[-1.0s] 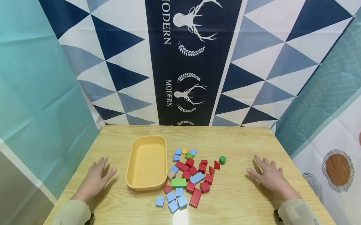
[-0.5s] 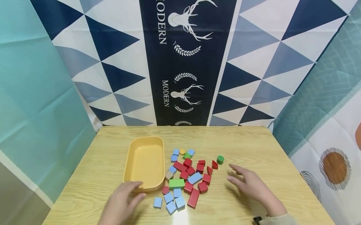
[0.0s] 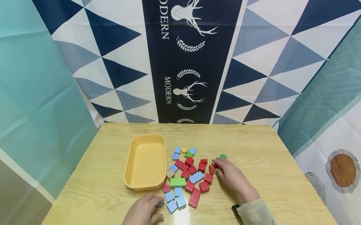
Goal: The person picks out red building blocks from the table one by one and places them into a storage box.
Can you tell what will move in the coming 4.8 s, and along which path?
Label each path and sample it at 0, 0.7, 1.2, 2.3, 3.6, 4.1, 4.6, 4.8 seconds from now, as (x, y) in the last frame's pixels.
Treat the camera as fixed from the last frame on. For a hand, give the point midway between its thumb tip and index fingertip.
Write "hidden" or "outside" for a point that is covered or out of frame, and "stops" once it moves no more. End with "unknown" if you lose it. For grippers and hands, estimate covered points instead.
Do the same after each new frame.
red triangular block: (216, 165) (223, 169) (223, 170) (151, 172) stops
red triangular block: (212, 170) (212, 170) (212, 170) (212, 170) (209, 164) (162, 162) (149, 164) (149, 164)
left hand: (170, 210) (173, 204) (166, 192) (148, 186) (150, 190) (140, 178) (136, 169) (138, 169)
right hand: (220, 165) (225, 173) (223, 172) (177, 161) (210, 166) (167, 164) (172, 160) (194, 154)

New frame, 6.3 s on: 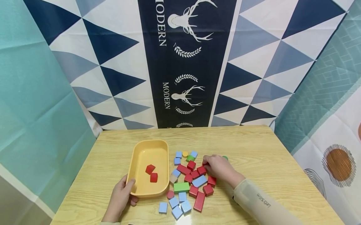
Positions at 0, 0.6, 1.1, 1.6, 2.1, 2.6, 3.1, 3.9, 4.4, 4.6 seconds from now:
small red block: (205, 164) (185, 153) (162, 162) (159, 165) stops
long red rectangular block: (184, 169) (184, 169) (184, 169) (184, 169) (184, 169) (181, 168) (181, 168) (180, 157) (144, 184) (147, 185)
right hand: (210, 167) (189, 154) (166, 163) (169, 164) (183, 154) (189, 173) (189, 173) (185, 159) (151, 183) (152, 187)

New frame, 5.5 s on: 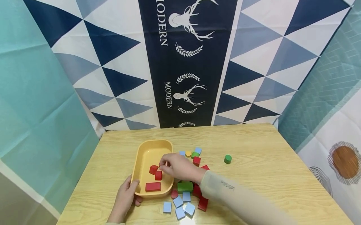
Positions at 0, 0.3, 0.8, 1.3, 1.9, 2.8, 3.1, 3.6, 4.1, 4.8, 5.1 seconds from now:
red cylinder block: (174, 194) (174, 194) hidden hidden (173, 192) (166, 183) (162, 187) (162, 188) (160, 187) (153, 191) (153, 191)
right hand: (167, 170) (179, 186) (178, 199) (178, 197) (178, 195) (170, 188) (172, 189) (169, 189) (170, 192) (169, 189) (185, 169)

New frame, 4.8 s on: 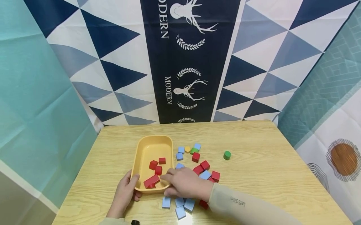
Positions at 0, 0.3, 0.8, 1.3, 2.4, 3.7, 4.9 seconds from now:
red cube block: (196, 157) (196, 158) (195, 158) (188, 149) (164, 174) stops
right hand: (168, 185) (185, 165) (201, 160) (193, 152) (172, 169) (213, 169) (208, 165)

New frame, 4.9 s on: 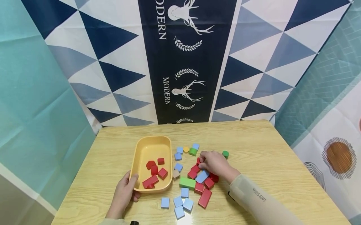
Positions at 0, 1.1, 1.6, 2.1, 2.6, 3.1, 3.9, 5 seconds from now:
red cube block: (199, 161) (164, 142) (164, 148) (164, 149) (164, 151) stops
right hand: (207, 165) (171, 145) (169, 149) (169, 150) (170, 151) (205, 145) (223, 180) (221, 175)

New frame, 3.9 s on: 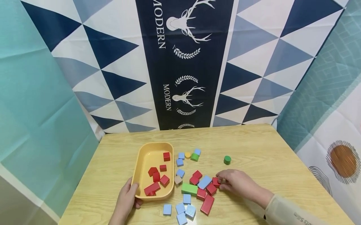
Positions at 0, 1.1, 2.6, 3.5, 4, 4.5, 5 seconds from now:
red cube block: (216, 182) (213, 177) (166, 164) (166, 167) stops
right hand: (224, 185) (222, 180) (174, 167) (177, 166) (214, 171) (220, 196) (219, 190)

